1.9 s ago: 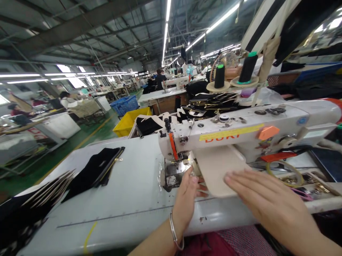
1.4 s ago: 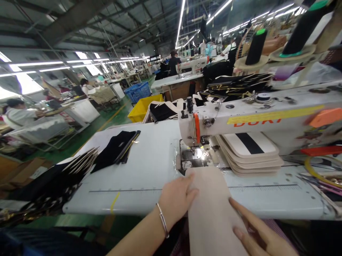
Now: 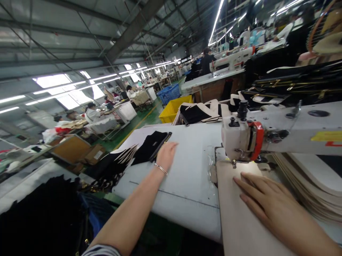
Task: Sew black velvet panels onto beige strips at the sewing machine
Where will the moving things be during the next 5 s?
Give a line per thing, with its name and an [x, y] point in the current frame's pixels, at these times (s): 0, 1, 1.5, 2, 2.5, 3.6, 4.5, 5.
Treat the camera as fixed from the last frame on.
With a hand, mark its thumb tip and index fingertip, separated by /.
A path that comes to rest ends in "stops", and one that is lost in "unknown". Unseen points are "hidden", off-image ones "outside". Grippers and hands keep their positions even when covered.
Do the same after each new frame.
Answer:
beige strip: [254, 217] [248, 214] [254, 225] [255, 238] [256, 240] [274, 242] [269, 220] [273, 232]
black velvet panel: [151, 146] [158, 137] [164, 149] [177, 180] [161, 205] [221, 226] [217, 207] [219, 209]
black velvet panel: hidden [156, 139] [164, 148] [171, 152] stops
left hand: [179, 149]/[181, 147] [145, 143]/[142, 136] [148, 151]/[146, 144] [187, 155]/[184, 149] [181, 146]/[184, 151] [238, 179]/[239, 177] outside/[252, 236] outside/[255, 233]
right hand: [245, 202]/[238, 181] [246, 203]/[238, 181] [243, 191]/[236, 173] [245, 189]/[237, 174] [245, 189]/[237, 174] [242, 192]/[239, 174] [268, 255]/[255, 225] outside

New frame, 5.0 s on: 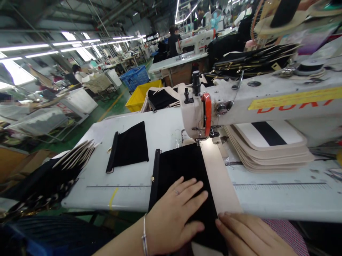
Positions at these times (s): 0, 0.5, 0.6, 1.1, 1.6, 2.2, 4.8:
beige strip: [223, 192] [219, 181] [218, 176] [213, 158] [210, 148] [207, 144] hidden
beige strip: [268, 134] [268, 134] [268, 134] [268, 134] [268, 134] [268, 134] [257, 134]
black velvet panel: [183, 188] [182, 177] [180, 171] [179, 154] [176, 140] [174, 128] hidden
left hand: [205, 232]/[211, 199] [202, 191]/[209, 175] [205, 202]/[210, 187] [200, 192]/[208, 189] [195, 168]/[203, 166] [192, 150]/[199, 149] [128, 165]/[127, 153]
right hand: [241, 247]/[219, 226] [222, 228]/[213, 209] [221, 221]/[212, 205] [215, 198]/[207, 185] [210, 178]/[205, 168] [205, 160]/[201, 149] [243, 146]/[258, 137]

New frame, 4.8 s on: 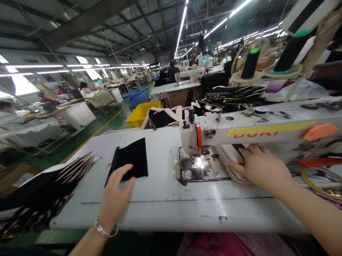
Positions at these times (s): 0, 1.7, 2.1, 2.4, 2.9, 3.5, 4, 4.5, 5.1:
beige strip: [240, 153] [211, 224] [206, 215] [204, 210] [204, 209] [204, 209] [218, 215] [216, 211] [216, 211]
black velvet panel: [130, 160] [130, 160] [130, 160] [130, 160] [130, 160] [143, 185] [183, 217] [181, 215] [183, 214]
left hand: [131, 179]/[131, 167] [193, 177]/[193, 168] [197, 182]/[197, 172] [196, 176]/[197, 168] [183, 163]/[187, 160] [152, 151]/[149, 152] [188, 167]/[189, 165] [189, 163]/[191, 163] [191, 173]/[195, 167]

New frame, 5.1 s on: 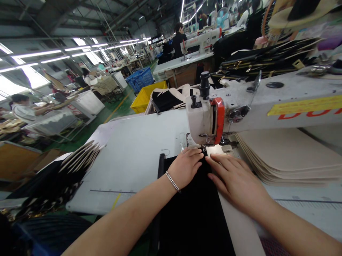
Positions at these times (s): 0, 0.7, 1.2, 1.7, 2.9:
beige strip: [236, 217] [231, 203] [230, 197] [229, 191] [216, 154]
black velvet panel: [191, 213] [189, 203] [190, 206] [186, 184] [181, 141]
left hand: [202, 164]/[206, 157] outside/[221, 255] [215, 225]/[223, 201] [215, 222]/[220, 205] [201, 170]/[209, 168]
right hand: [212, 176]/[207, 160] outside/[228, 243] unknown

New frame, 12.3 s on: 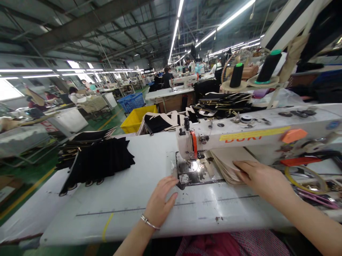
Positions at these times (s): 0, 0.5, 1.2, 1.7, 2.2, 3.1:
beige strip: [235, 161] [213, 224] [205, 215] stops
black velvet panel: [100, 161] [100, 161] [100, 161] [100, 161] [104, 160] [155, 200]
left hand: [175, 194]/[180, 182] [198, 196]/[194, 175] [192, 181]/[196, 174] [192, 179]/[196, 173] [114, 174]/[117, 158] [159, 169]/[158, 162]

